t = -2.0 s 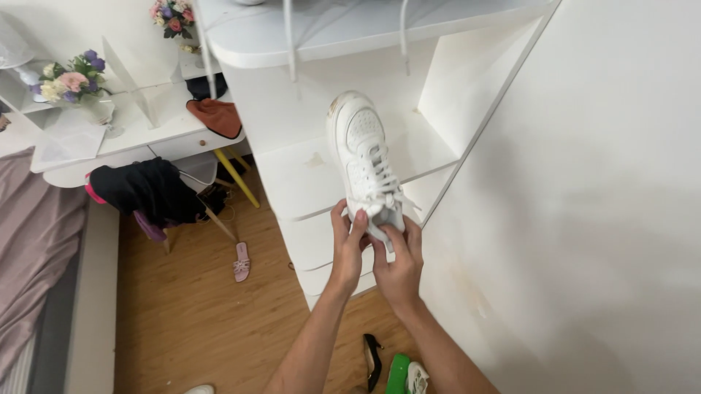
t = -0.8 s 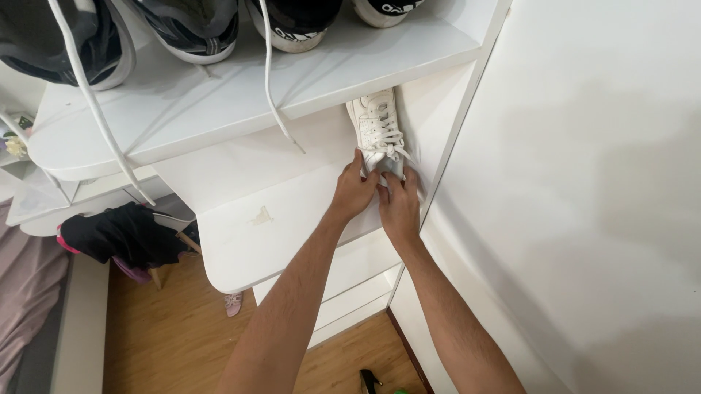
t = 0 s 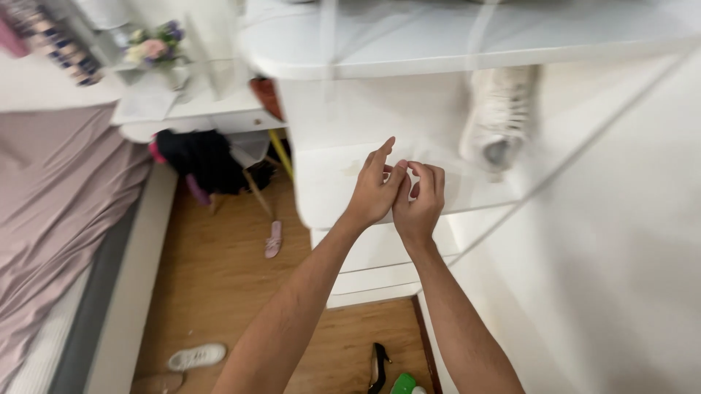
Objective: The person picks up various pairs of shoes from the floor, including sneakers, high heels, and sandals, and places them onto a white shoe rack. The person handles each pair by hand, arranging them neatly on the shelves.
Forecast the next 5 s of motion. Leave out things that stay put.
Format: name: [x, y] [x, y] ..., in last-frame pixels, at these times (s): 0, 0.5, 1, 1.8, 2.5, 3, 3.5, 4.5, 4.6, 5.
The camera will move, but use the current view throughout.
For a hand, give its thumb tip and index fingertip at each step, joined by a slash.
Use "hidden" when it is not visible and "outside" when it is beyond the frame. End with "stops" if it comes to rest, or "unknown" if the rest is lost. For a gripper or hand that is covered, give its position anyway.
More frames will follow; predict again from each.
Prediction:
white low-top sneaker: [197, 357] [197, 357] [197, 357] [197, 357] [192, 351] [164, 373] [111, 295] [249, 156] [277, 149] [393, 102]
left hand: [402, 165]/[390, 139] [118, 257]/[124, 240] [2, 378]/[9, 361] [130, 380]/[135, 373] [128, 389]/[134, 388] [93, 389]/[122, 387] [46, 341]/[55, 317] [229, 216]/[230, 180] [260, 204]/[257, 167] [385, 161]/[355, 113]
right hand: [406, 174]/[407, 165] [131, 256]/[126, 251] [17, 355]/[11, 350] [134, 372]/[135, 368] [146, 359]/[153, 362] outside [28, 379]/[32, 357] [241, 247]/[237, 224] [271, 238]/[270, 215] [389, 189]/[394, 175]

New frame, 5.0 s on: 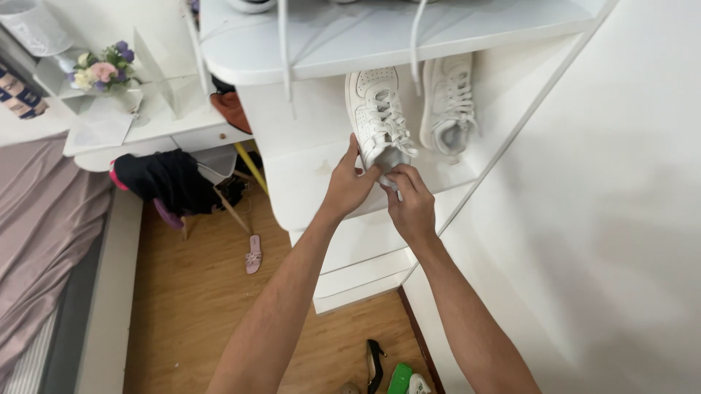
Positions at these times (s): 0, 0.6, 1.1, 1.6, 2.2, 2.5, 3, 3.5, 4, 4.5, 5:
white low-top sneaker: [379, 120] [400, 110] [403, 110] [427, 137] stops
left hand: [379, 166]/[349, 132] [390, 151]/[370, 119] [400, 152]/[368, 122] [301, 176]/[287, 161] outside outside unknown
right hand: [386, 187]/[389, 176] [400, 167]/[404, 158] [400, 172]/[410, 149] [320, 189]/[313, 183] outside outside outside unknown

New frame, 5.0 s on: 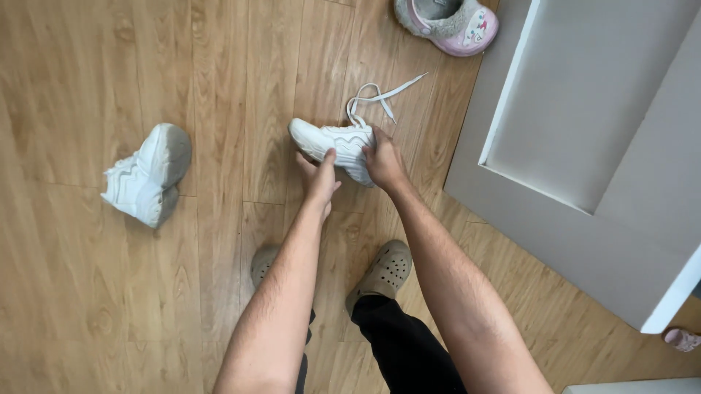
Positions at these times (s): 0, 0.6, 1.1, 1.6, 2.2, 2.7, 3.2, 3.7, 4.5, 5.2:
left hand: [335, 151]/[298, 146] [320, 159]/[280, 150] unknown
right hand: [366, 148]/[373, 125] [377, 174]/[381, 166] unknown

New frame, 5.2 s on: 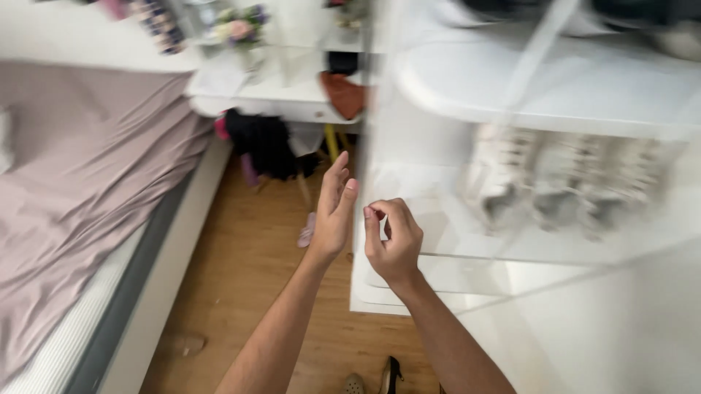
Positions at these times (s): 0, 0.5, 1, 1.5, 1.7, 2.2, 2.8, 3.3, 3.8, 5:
left hand: [351, 181]/[341, 154] outside outside unknown
right hand: [367, 208]/[370, 209] [28, 362]/[35, 359] outside unknown

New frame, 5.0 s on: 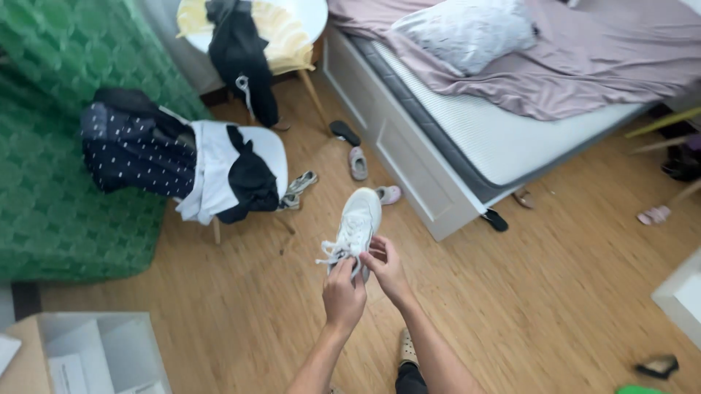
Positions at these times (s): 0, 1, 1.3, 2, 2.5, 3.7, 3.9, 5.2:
chunky white sneaker: [355, 230] outside outside outside outside outside outside outside
left hand: [359, 272]/[356, 258] outside outside outside outside outside outside outside
right hand: [363, 253]/[370, 238] outside outside outside outside outside outside outside

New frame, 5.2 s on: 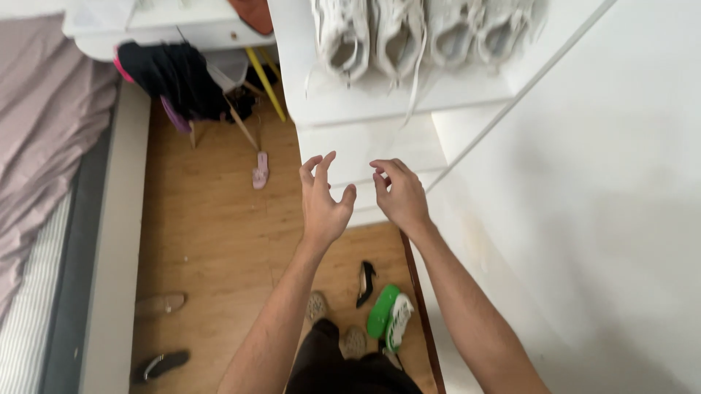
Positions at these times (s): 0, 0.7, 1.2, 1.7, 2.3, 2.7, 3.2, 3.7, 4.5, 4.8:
green and white sneaker: [399, 322] [399, 322] [399, 322] [400, 310] [395, 321] [390, 281] [404, 204] [427, 108] [427, 89] [429, 91]
left hand: [352, 189]/[332, 154] [350, 335]/[349, 310] [365, 350]/[365, 335] [388, 344]/[385, 335] [386, 346]/[374, 325] [382, 294]/[376, 280] [394, 222]/[390, 222] [415, 128]/[412, 118] [415, 92]/[416, 72] [417, 84]/[421, 83]
right hand: [377, 176]/[374, 165] [384, 324]/[381, 313] [402, 340]/[402, 338] [395, 333]/[389, 318] [403, 323]/[395, 311] [400, 276]/[402, 278] [419, 208]/[416, 204] [447, 107]/[457, 92] [426, 117]/[432, 75] [423, 116]/[438, 75]

